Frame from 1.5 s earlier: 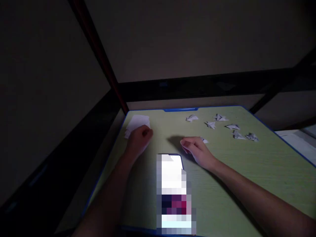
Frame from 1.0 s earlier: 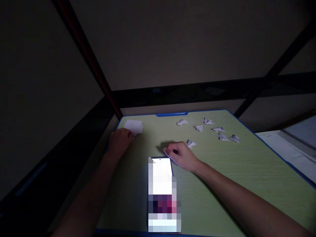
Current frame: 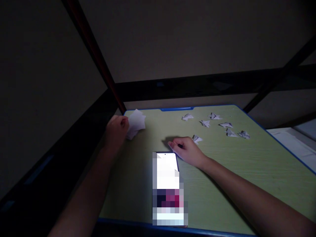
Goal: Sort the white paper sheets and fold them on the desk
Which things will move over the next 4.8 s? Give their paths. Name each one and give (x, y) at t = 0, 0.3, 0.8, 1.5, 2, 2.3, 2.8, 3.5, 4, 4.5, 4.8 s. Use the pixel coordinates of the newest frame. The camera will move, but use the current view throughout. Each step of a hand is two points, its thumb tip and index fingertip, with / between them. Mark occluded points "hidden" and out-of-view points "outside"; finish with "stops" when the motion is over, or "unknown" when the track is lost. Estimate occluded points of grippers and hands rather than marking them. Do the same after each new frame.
small white paper sheet: (136, 120) (167, 127) (169, 133) (168, 143) (168, 143) (170, 142) (171, 141) (171, 141) (170, 141) (169, 142) (170, 138)
left hand: (127, 121)/(130, 122) (159, 128)/(160, 129) (165, 138)/(162, 143) (164, 133)/(163, 141) (168, 141)/(171, 136) (169, 141)/(169, 131) (170, 141)/(169, 137) (167, 140)/(171, 139) (166, 139)/(170, 139) (165, 139)/(168, 133) (167, 139)/(166, 132)
right hand: (168, 144)/(178, 153) (174, 133)/(172, 134) (174, 134)/(177, 141) (175, 138)/(172, 137) (176, 137)/(171, 135) (175, 136)/(175, 139) (172, 139)/(173, 140) (173, 137)/(175, 140) (174, 134)/(175, 138) (172, 138)/(177, 144) (174, 135)/(178, 141)

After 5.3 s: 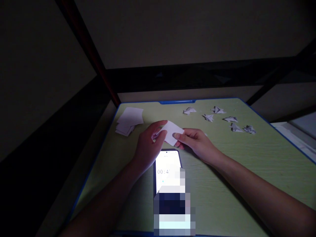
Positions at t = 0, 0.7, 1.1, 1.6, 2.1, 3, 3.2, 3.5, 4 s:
left hand: (165, 132)/(167, 123) (166, 133)/(168, 120) (167, 134)/(168, 119) (167, 133)/(167, 118) (167, 133)/(166, 117) (167, 130)/(162, 118) (167, 131)/(165, 130) (164, 127)/(163, 130) (162, 126)/(162, 129)

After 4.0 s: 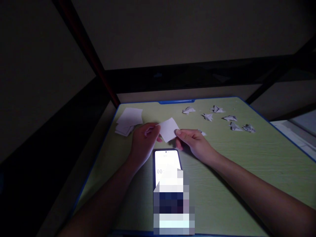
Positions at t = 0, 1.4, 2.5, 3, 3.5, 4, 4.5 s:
small white paper sheet: (169, 130) (154, 109) hidden (155, 110) hidden hidden hidden
white paper sheet: hidden (133, 116) (141, 111) (150, 103) (149, 108) stops
left hand: (161, 126)/(162, 129) (136, 128)/(132, 122) (135, 115)/(136, 119) (130, 124)/(129, 120) (129, 124)/(132, 124) (128, 124)/(121, 124) (120, 121)/(119, 119)
right hand: (175, 130)/(178, 147) (164, 111)/(161, 105) (158, 118)/(157, 114) (162, 105)/(158, 104) (166, 119)/(162, 119) (161, 120)/(157, 120) (158, 122)/(153, 122)

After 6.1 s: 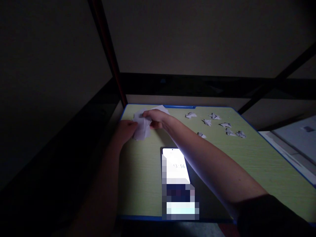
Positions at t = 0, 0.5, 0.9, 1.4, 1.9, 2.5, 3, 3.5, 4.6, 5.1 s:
stack of white paper sheets: (142, 126) (144, 122) (143, 117) (157, 110) (168, 125) (166, 123) (164, 122) (165, 123) (162, 117) (159, 114)
left hand: (137, 123)/(137, 130) (149, 134)/(149, 123) (134, 124)/(138, 117) (151, 121)/(150, 113) (163, 119)/(163, 120) (167, 120)/(168, 118) (167, 120)/(166, 118) (167, 121)/(168, 119) (166, 131)/(167, 122) (169, 128)/(167, 119)
right hand: (141, 117)/(143, 117) (142, 115)/(145, 116) (147, 101)/(149, 102) (159, 112)/(159, 111) (171, 126)/(169, 119) (171, 128)/(178, 110) (165, 136)/(172, 116) (168, 133)/(174, 116) (179, 133)/(175, 132) (178, 125)/(178, 129)

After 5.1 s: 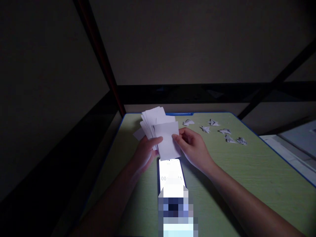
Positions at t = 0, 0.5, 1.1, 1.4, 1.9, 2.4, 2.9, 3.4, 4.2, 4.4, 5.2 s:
stack of white paper sheets: (154, 126) (155, 129) (156, 130) (155, 131) (155, 131) (156, 130) (162, 134) (161, 133) (163, 134) (165, 137) (165, 137)
white paper sheet: (168, 140) (177, 130) (183, 128) (178, 131) (173, 134) (185, 128) (173, 141) (169, 138) (169, 140) (169, 142) (174, 145)
left hand: (164, 139)/(163, 130) (163, 135)/(161, 129) (161, 134)/(158, 129) (161, 134)/(159, 130) (161, 135)/(159, 131) (159, 133)/(156, 130) (170, 141)/(167, 134) (166, 139)/(163, 132) (167, 141)/(166, 133) (168, 142)/(168, 134) (171, 145)/(171, 137)
right hand: (173, 136)/(174, 139) (183, 127)/(185, 129) (187, 125)/(190, 127) (182, 128)/(185, 132) (179, 130)/(181, 135) (192, 123)/(192, 127) (176, 133)/(176, 137) (180, 133)/(176, 123) (181, 133)/(175, 127) (180, 132)/(179, 130) (183, 128)/(183, 129)

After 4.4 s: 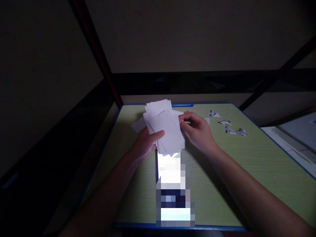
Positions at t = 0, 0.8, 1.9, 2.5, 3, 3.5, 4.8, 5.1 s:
stack of white paper sheets: (163, 126) (164, 126) (151, 119) (133, 115) (130, 115) (132, 118) stops
white paper sheet: (168, 132) (173, 135) (191, 108) (199, 109) (187, 117) (176, 123) (170, 127) (170, 128)
left hand: (166, 131)/(166, 124) (169, 135)/(170, 127) (155, 126)/(152, 118) (134, 118)/(129, 111) (129, 118)/(120, 105) (171, 127)/(164, 135) (168, 125)/(167, 131) (167, 125)/(165, 132)
right hand: (179, 121)/(178, 120) (183, 117)/(182, 118) (202, 105)/(202, 107) (211, 103)/(208, 107) (198, 107)/(195, 113) (182, 116)/(182, 118) (174, 131)/(176, 128) (175, 130)/(179, 135)

